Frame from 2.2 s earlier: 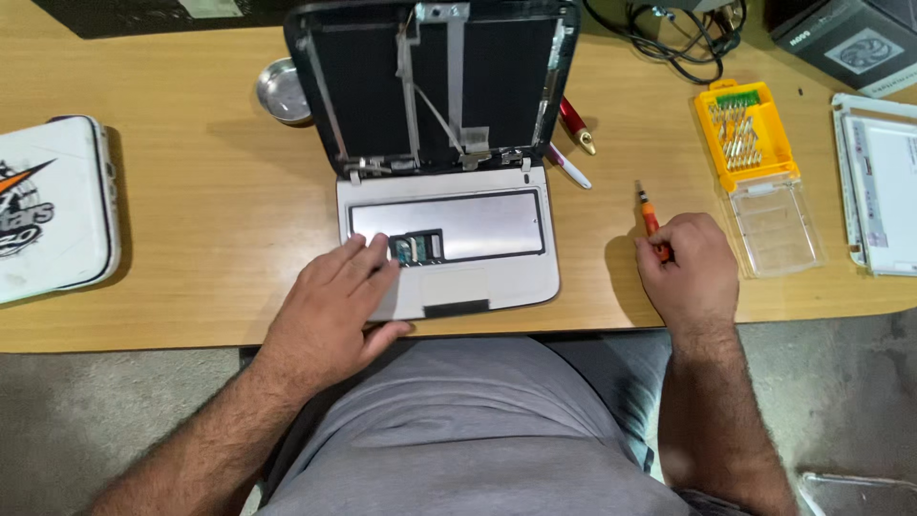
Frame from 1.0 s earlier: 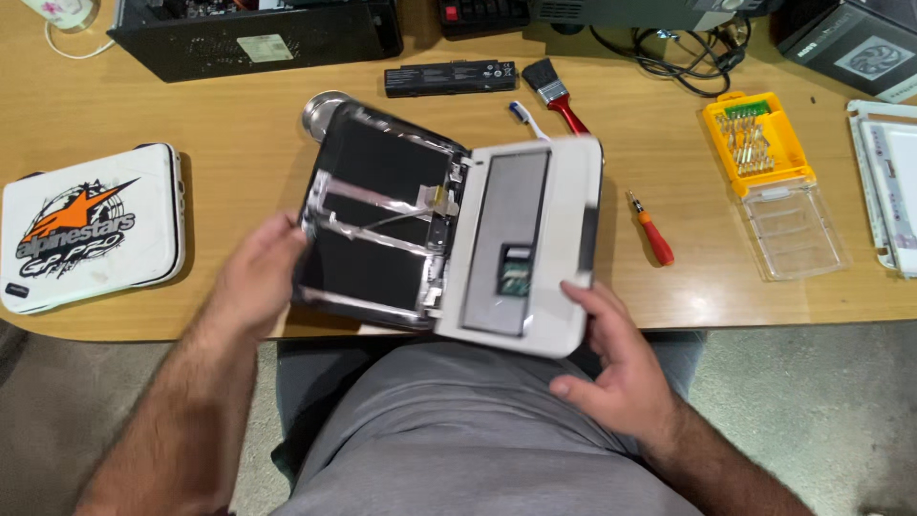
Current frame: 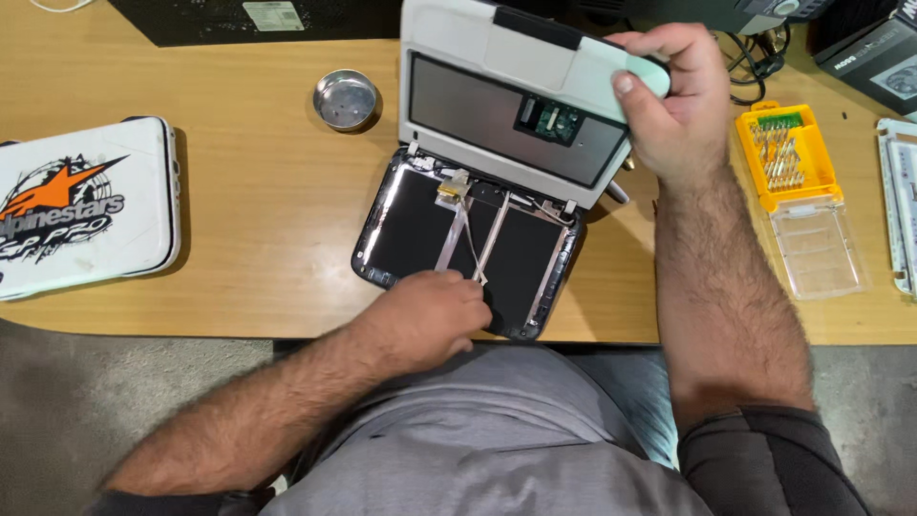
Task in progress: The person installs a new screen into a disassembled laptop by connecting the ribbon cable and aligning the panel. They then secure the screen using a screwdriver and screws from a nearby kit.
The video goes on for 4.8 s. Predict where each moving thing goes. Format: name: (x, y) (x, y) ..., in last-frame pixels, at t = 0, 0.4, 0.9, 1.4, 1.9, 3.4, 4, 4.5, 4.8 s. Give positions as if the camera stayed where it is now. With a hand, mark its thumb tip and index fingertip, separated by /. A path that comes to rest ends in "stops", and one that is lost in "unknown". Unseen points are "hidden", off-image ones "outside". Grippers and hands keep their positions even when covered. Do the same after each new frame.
small white and black laptop: (494, 175) (480, 173) (480, 156) stops
LCD screen panel: (907, 204) (907, 204) (907, 204) (907, 204) (907, 204) (907, 204) (907, 204) outside outside
left hand: (465, 351)/(472, 325) (511, 321)/(506, 329) (501, 299)/(509, 300) (497, 241)/(490, 202) (463, 232)/(457, 184) (472, 205)/(465, 196) (464, 220)/(465, 205) stops
right hand: (616, 74)/(639, 49) (592, 85)/(620, 46) (586, 30)/outside (635, 95)/(660, 54) (508, 216)/(505, 173) (538, 213)/(545, 176) (881, 220)/(893, 203) (908, 294)/outside outside

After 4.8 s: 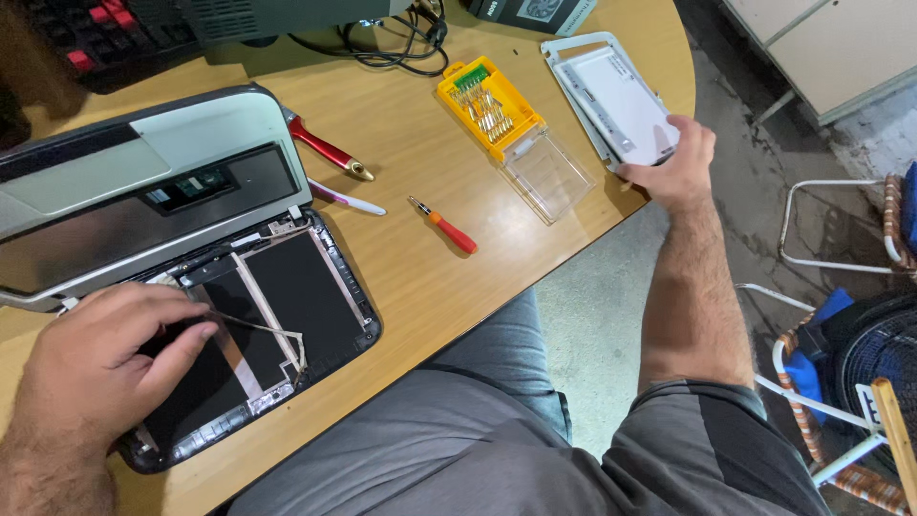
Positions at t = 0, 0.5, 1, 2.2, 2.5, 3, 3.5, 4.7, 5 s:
LCD screen panel: (619, 106) (640, 83) (389, 369) (382, 417) (384, 222) (308, 184) (377, 189) (412, 284) (464, 265)
left hand: (208, 328)/(206, 313) (208, 331)/(193, 286) (276, 442)/(287, 422) (194, 398)/(228, 333) (87, 350)/(112, 292) (134, 319)/(141, 322) (165, 287)/(156, 276) (202, 295)/(169, 293) (212, 303)/(150, 325)
right hand: (624, 171)/(673, 122) (671, 180)/(700, 115) (516, 423)/(474, 293) (320, 361)/(308, 326) (375, 256)/(317, 226) (305, 241)/(309, 212) (367, 209)/(323, 215) (458, 263)/(460, 271) (493, 221)/(497, 217)

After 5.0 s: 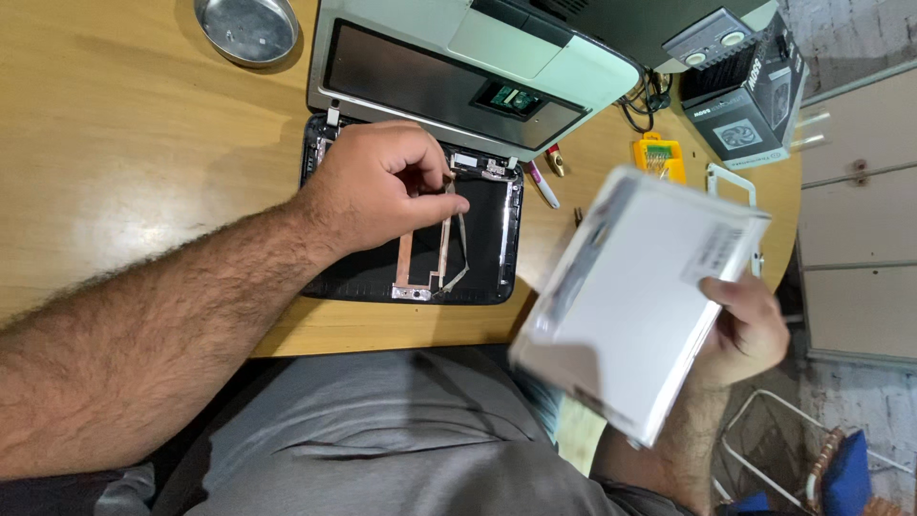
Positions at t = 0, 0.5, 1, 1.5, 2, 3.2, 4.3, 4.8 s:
LCD screen panel: (640, 301) (554, 308) (526, 291) (599, 229) (563, 226) stops
left hand: (468, 205)/(428, 191) (448, 177)/(434, 180) (441, 175)/(434, 178) (479, 206)/(471, 202) (472, 211)/(467, 211) (470, 204)/(465, 209) (463, 206)/(463, 208) (449, 206)/(444, 218)
right hand: (694, 284)/(711, 285) (602, 295)/(622, 277) (556, 324)/(616, 230) (598, 301)/(618, 271) (566, 293)/(588, 256) (566, 298)/(588, 261) (558, 301)/(579, 268) (556, 300)/(582, 264)

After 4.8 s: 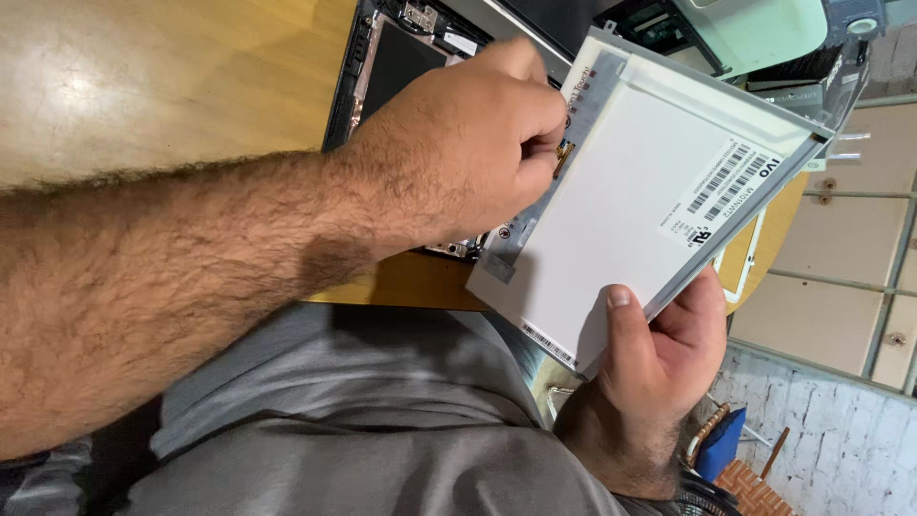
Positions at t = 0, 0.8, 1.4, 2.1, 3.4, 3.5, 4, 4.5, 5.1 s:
LCD screen panel: (645, 201) (653, 198) (652, 200) (653, 201) (636, 220) (635, 219) (647, 215) (649, 207) (631, 151)
left hand: (533, 150)/(522, 164) (557, 152)/(559, 138) (556, 157)/(563, 150) (549, 151)/(565, 146) (544, 171)/(558, 179) (543, 177)/(559, 180) (557, 172)/(576, 82) (555, 177)/(556, 148) (553, 144)/(536, 89)
right hand: (621, 289)/(657, 252) (625, 282)/(665, 255) (627, 289)/(655, 264) (617, 300)/(643, 280) (645, 294)/(679, 240) (646, 293)/(677, 239) (647, 296)/(684, 244) (634, 292)/(667, 248) (657, 270)/(657, 261)

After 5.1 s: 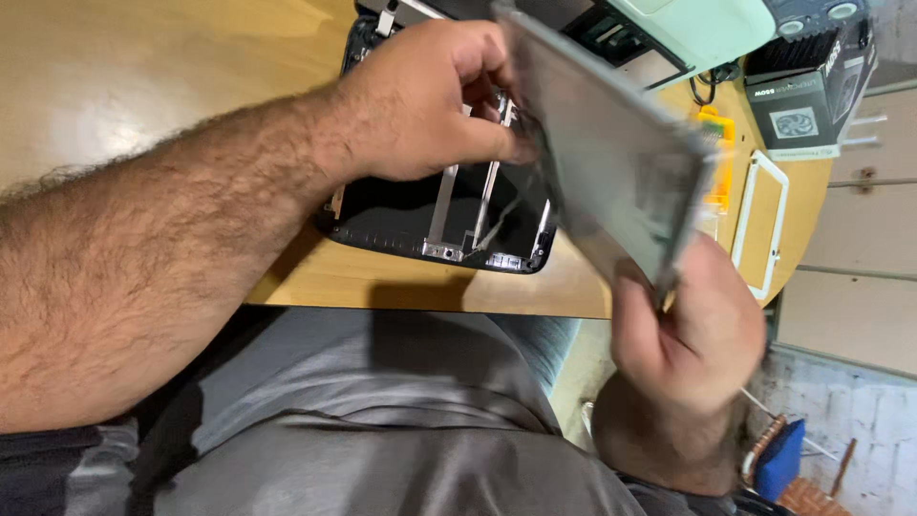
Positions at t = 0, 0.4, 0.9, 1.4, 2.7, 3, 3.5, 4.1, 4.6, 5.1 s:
LCD screen panel: (602, 158) (509, 173) (487, 152) (481, 160) stops
left hand: (531, 157)/(509, 111) (406, 38)/(442, 51) (401, 54)/(415, 21) (395, 217)/(431, 71) (339, 214)/(402, 80) (329, 212)/(386, 47) (346, 198)/(394, 56) (405, 135)/(422, 51) (491, 171)/(501, 107) (502, 145)/(517, 93)
right hand: (641, 266)/(639, 258) (531, 234)/(513, 220) (482, 238)/(523, 198) (523, 249)/(559, 213) (546, 249)/(566, 233) (563, 242)/(560, 239) (512, 248)/(573, 161) (512, 253)/(561, 154) (516, 258)/(552, 160) (510, 262)/(551, 170)

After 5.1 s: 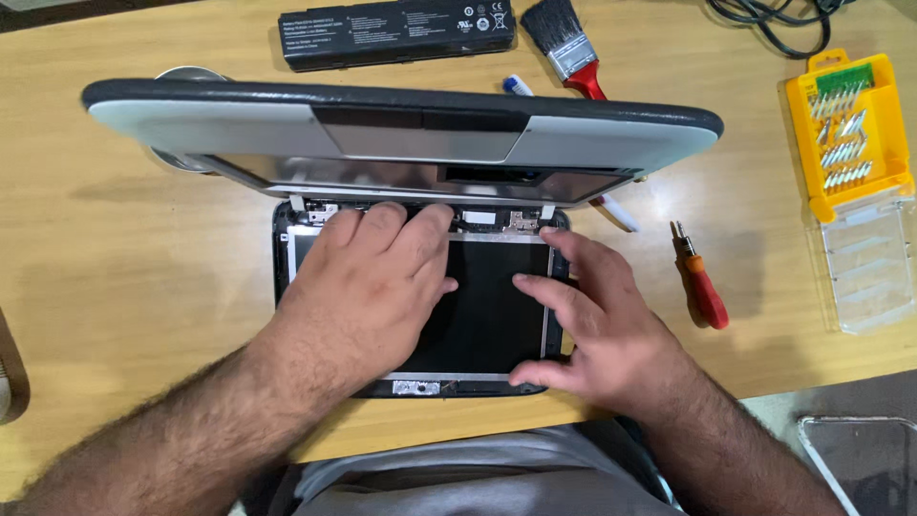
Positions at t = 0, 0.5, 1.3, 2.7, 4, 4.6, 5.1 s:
LCD screen panel: (427, 304) (428, 304) (418, 307) (406, 308) stops
left hand: (449, 280)/(442, 227) (432, 279)/(442, 226) (444, 296)/(453, 225) (451, 315)/(450, 232) (449, 312)/(438, 228) (426, 293)/(416, 239) (412, 285)/(392, 240)
right hand: (510, 384)/(522, 281) (505, 384)/(532, 279) (510, 377)/(522, 281) (560, 277)/(554, 262) (487, 314)/(501, 246) stops

